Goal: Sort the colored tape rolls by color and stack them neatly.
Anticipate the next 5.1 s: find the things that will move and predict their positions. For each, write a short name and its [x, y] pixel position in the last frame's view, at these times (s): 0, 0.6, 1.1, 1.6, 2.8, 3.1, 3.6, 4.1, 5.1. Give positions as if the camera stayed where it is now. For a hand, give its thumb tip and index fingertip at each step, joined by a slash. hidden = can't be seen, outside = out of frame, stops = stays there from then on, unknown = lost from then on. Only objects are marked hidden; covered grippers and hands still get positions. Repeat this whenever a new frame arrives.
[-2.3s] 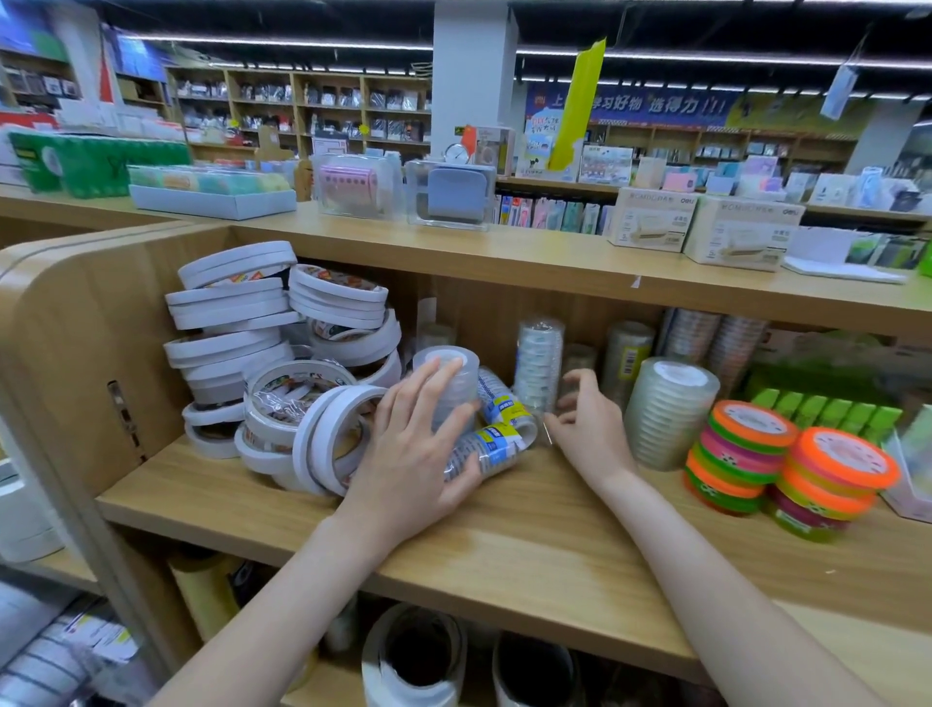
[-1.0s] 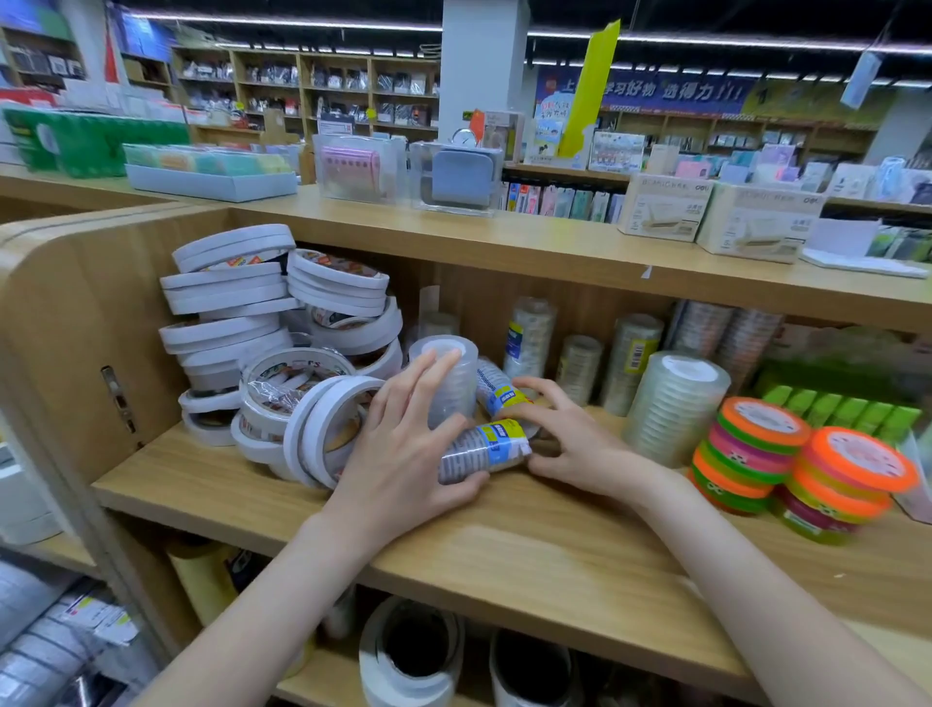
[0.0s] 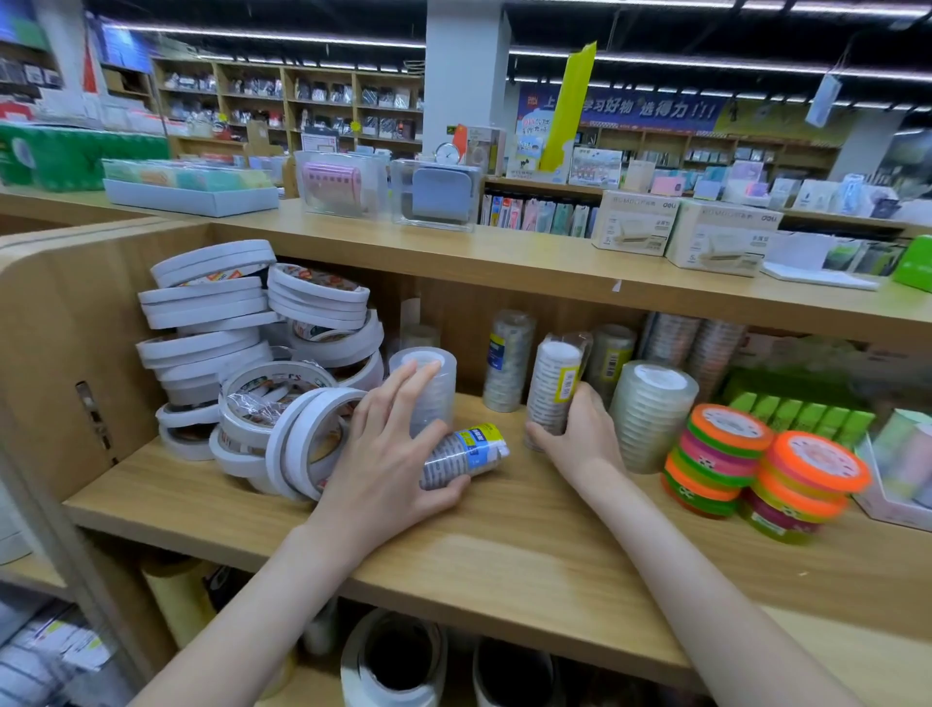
tall clear tape sleeve with yellow-blue label: [508, 360] [508, 360] [508, 360] [508, 360] [508, 360] [508, 360] [508, 360] [488, 325] [537, 342]
slim clear tape sleeve with yellow-blue label: [553, 383] [549, 376] [558, 367] [574, 347] stops
small clear tape sleeve with yellow-blue label: [462, 455] [462, 455] [462, 456] [462, 455] [561, 410] [557, 399] [541, 381] [545, 386] [542, 393]
short clear tape sleeve: [512, 373] [512, 373] [512, 373] [512, 373] [519, 356] [517, 357] [510, 353] [503, 375] [503, 378]
left hand: [461, 474]/[439, 446] [463, 475]/[439, 446] [461, 475]/[436, 449] [460, 475]/[437, 447] [512, 398]/[519, 338] [504, 441]/[516, 387] [504, 394]/[513, 358] [506, 390]/[499, 367] [492, 411]/[491, 339]
right hand: [527, 422]/[561, 398] [529, 404]/[582, 352] [525, 430]/[548, 389] [524, 425]/[514, 397] [570, 435]/[567, 382] [569, 422]/[560, 367] [564, 406]/[548, 348] [545, 391]/[549, 359] [548, 410]/[536, 364]

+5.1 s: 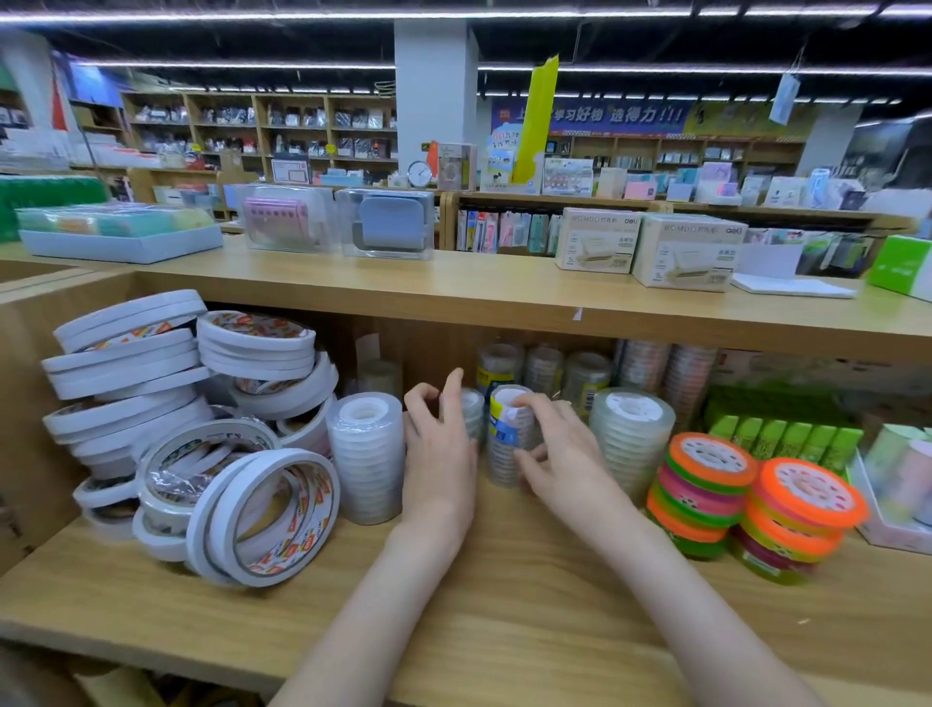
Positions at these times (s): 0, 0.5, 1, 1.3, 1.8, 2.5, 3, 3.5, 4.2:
small clear tape sleeve with yellow-blue label: [507, 434] [458, 405] stops
short clear tape sleeve: [469, 415] [419, 398] stops
wide bluish clear tape stack: [367, 456] [367, 456] [367, 456] [367, 456] [467, 455] [512, 443] stops
pair of white tape rolls: [265, 518] [265, 518] [265, 518] [254, 509] [287, 504] [293, 500] [343, 471] [333, 471] [344, 478]
pink tape roll: hidden hidden hidden hidden [374, 452] [390, 492] [491, 531] [554, 536] [738, 435]
green tape roll: hidden hidden hidden hidden [376, 468] [432, 522] [478, 565] [537, 565] [714, 456]
left hand: [459, 453]/[452, 375] [464, 467]/[436, 407] [466, 494]/[467, 429] [342, 526]/[358, 482] [280, 570]/[264, 467] [293, 564]/[262, 458] [355, 541]/[358, 464] [396, 544]/[412, 497] [610, 504]/[613, 443]
right hand: [517, 450]/[501, 400] [489, 450]/[460, 415] [532, 445]/[507, 412] [420, 466]/[395, 398] [448, 460]/[465, 408] [372, 517]/[378, 464] [479, 571]/[480, 531] [528, 574]/[544, 537] [711, 469]/[729, 420]

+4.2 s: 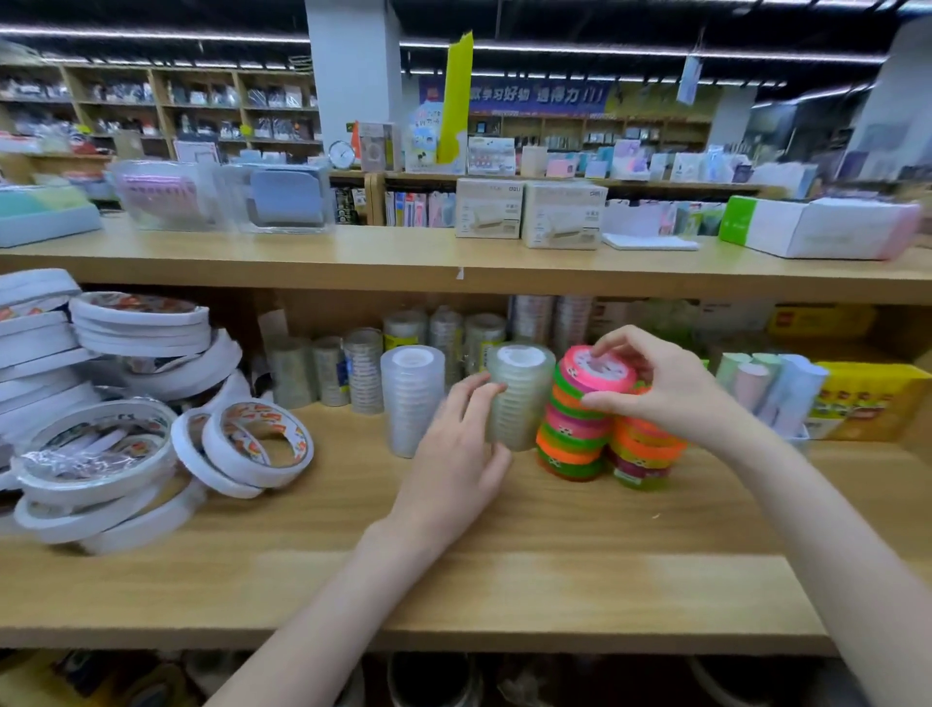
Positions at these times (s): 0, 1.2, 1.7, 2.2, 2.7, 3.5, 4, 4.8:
pink tape roll: [597, 367] [661, 388] [643, 352] [589, 375] [591, 376] [645, 384] [597, 391] [598, 390]
green tape roll: [580, 388] [588, 384] [586, 385] [587, 395] [587, 397] [574, 387] [522, 402] [528, 402]
pink tape roll: hidden [658, 404] [655, 396] [653, 394] [653, 391] [643, 404] [600, 411] [606, 408]
green, orange and purple tape stack: [575, 434] [580, 437] [578, 437] [580, 436] [580, 438] [566, 439] [522, 447] [531, 451]
orange, yellow and purple tape stack: [645, 446] [645, 446] [645, 446] [645, 446] [645, 446] [636, 447] [601, 451] [610, 451]
left hand: [497, 440]/[501, 388] [583, 418]/[573, 384] [569, 411]/[559, 371] [565, 417]/[567, 371] [563, 420]/[566, 364] [558, 456]/[543, 414] [573, 466]/[506, 404] [571, 409]/[503, 381]
right hand: [579, 399]/[592, 356] [644, 418]/[648, 383] [630, 360]/[632, 357] [652, 383]/[644, 367] [609, 390]/[601, 377] [604, 431]/[650, 360] [573, 458]/[591, 366] [606, 418]/[572, 379]

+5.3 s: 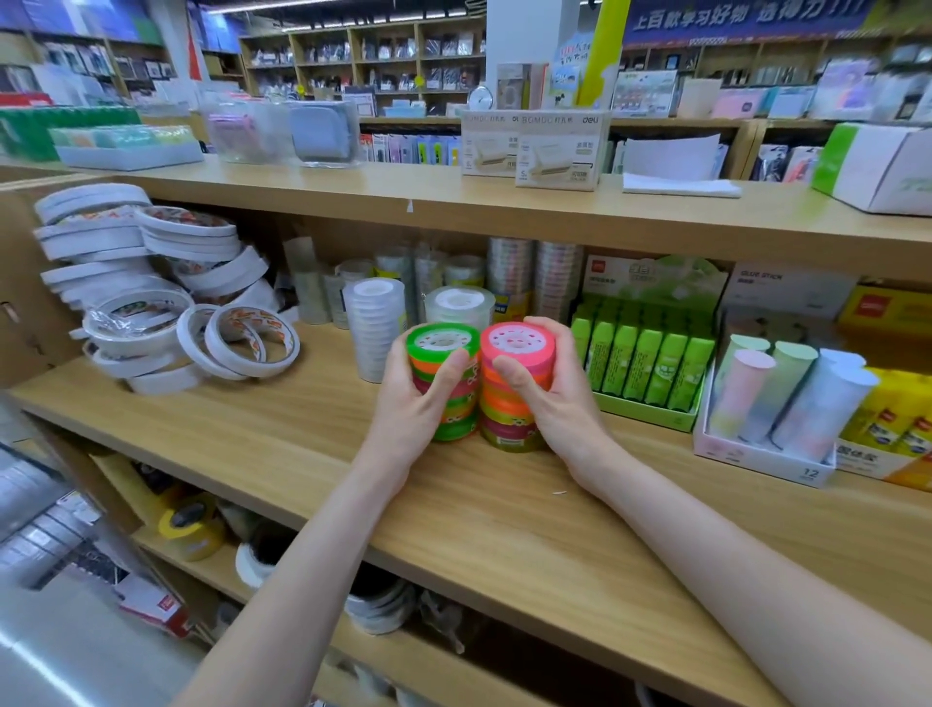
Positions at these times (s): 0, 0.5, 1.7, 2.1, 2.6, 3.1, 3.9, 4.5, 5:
left hand: [465, 352]/[439, 326] [478, 364]/[439, 323] [473, 431]/[435, 359] [467, 459]/[437, 363] [468, 445]/[438, 355] [473, 435]/[420, 341] [475, 440]/[429, 341] [476, 403]/[414, 312] [479, 405]/[421, 310]
right hand: [492, 357]/[520, 315] [477, 364]/[520, 309] [502, 444]/[534, 337] [508, 450]/[527, 338] [509, 444]/[534, 331] [507, 438]/[543, 336] [507, 437]/[543, 331] [510, 386]/[540, 313] [513, 398]/[540, 309]

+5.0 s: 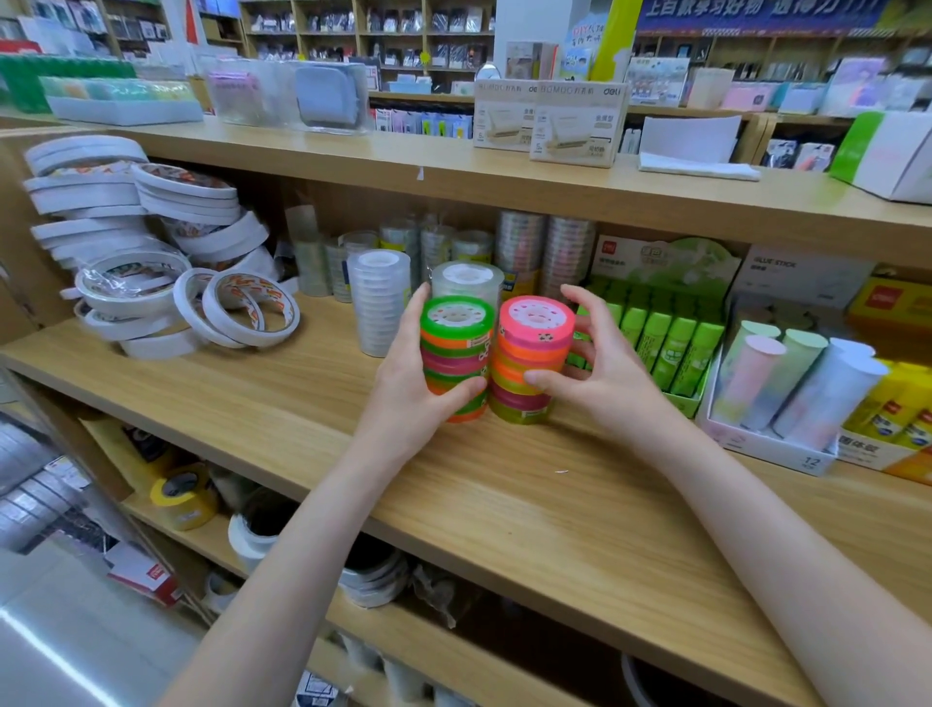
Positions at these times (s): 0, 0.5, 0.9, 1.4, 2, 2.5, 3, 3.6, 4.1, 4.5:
wide greenish clear tape stack: [466, 281] [466, 281] [466, 281] [466, 281] [466, 281] [466, 281] [466, 281] [466, 281] [466, 281] [458, 314]
pink tape roll: [536, 318] [533, 321] [535, 318] [533, 319] [535, 318] [536, 319] [534, 320] [534, 319] [592, 330] [573, 326]
green tape roll: [456, 316] [456, 317] [459, 318] [457, 318] [458, 317] [459, 316] [460, 317] [458, 317] [513, 322] [511, 324]
pink tape roll: [534, 340] [532, 342] [533, 340] [532, 340] [533, 339] [534, 341] [532, 342] [532, 341] [587, 351] [563, 345]
green, orange and purple tape stack: [456, 373] [455, 374] [456, 374] [455, 371] [458, 371] [458, 371] [457, 372] [457, 371] [501, 373] [489, 371]
orange, yellow and purple tape stack: [524, 382] [524, 383] [526, 382] [525, 382] [525, 381] [527, 383] [525, 382] [524, 382] [572, 391] [544, 380]
left hand: [483, 381]/[428, 282] [485, 390]/[423, 293] [488, 406]/[434, 303] [496, 406]/[442, 313] [477, 410]/[426, 309] [478, 412]/[435, 316] [483, 410]/[442, 328] [478, 344]/[450, 304] [520, 374]/[485, 298] [460, 311]/[478, 279]
right hand: [518, 375]/[550, 287] [516, 382]/[550, 287] [517, 377]/[554, 292] [508, 394]/[552, 289] [513, 399]/[559, 290] [515, 412]/[557, 300] [513, 409]/[553, 302] [520, 345]/[547, 291] [544, 396]/[620, 306] [485, 386]/[633, 308]

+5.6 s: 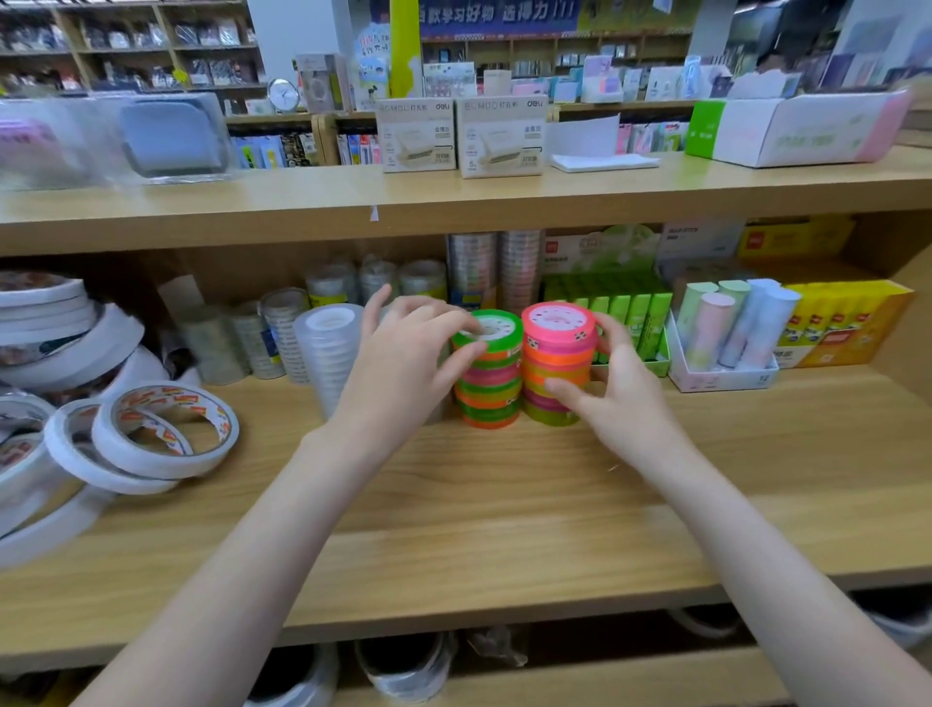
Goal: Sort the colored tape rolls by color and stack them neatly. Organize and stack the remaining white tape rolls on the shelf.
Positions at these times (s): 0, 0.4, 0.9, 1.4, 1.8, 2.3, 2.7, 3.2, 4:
wide bluish clear tape stack: [331, 357] [331, 357] [309, 362] [299, 358] [299, 358] [299, 358] [299, 358] [309, 361] [236, 371]
wide greenish clear tape stack: [412, 343] [408, 342] [380, 334] [376, 334] [377, 332] [378, 330] [392, 350] [374, 356] [292, 367]
pink tape roll: [559, 322] [557, 323] [522, 316] stops
green tape roll: [489, 329] [488, 329] [455, 320] [460, 315] [460, 312] [461, 312] [452, 313] stops
pink tape roll: [559, 344] [557, 345] [523, 336] stops
green, orange and purple tape stack: [488, 383] [490, 384] [458, 372] [463, 365] [464, 363] [464, 362] [456, 363] stops
orange, yellow and purple tape stack: [556, 386] [553, 386] [522, 376] [521, 369] [519, 368] [519, 369] [525, 363] stops
left hand: [483, 340]/[472, 336] [483, 421]/[488, 326] [441, 407]/[450, 313] [444, 403]/[456, 301] [447, 341]/[449, 304] [450, 327]/[455, 311] [369, 347]/[366, 288] [323, 403]/[272, 333] outside
right hand: [540, 381]/[579, 305] [543, 401]/[571, 301] [514, 387]/[538, 296] [521, 392]/[553, 295] [522, 352]/[549, 279] [526, 339]/[527, 298] [531, 332]/[541, 272] [397, 365]/[381, 310] [89, 500]/[113, 441]

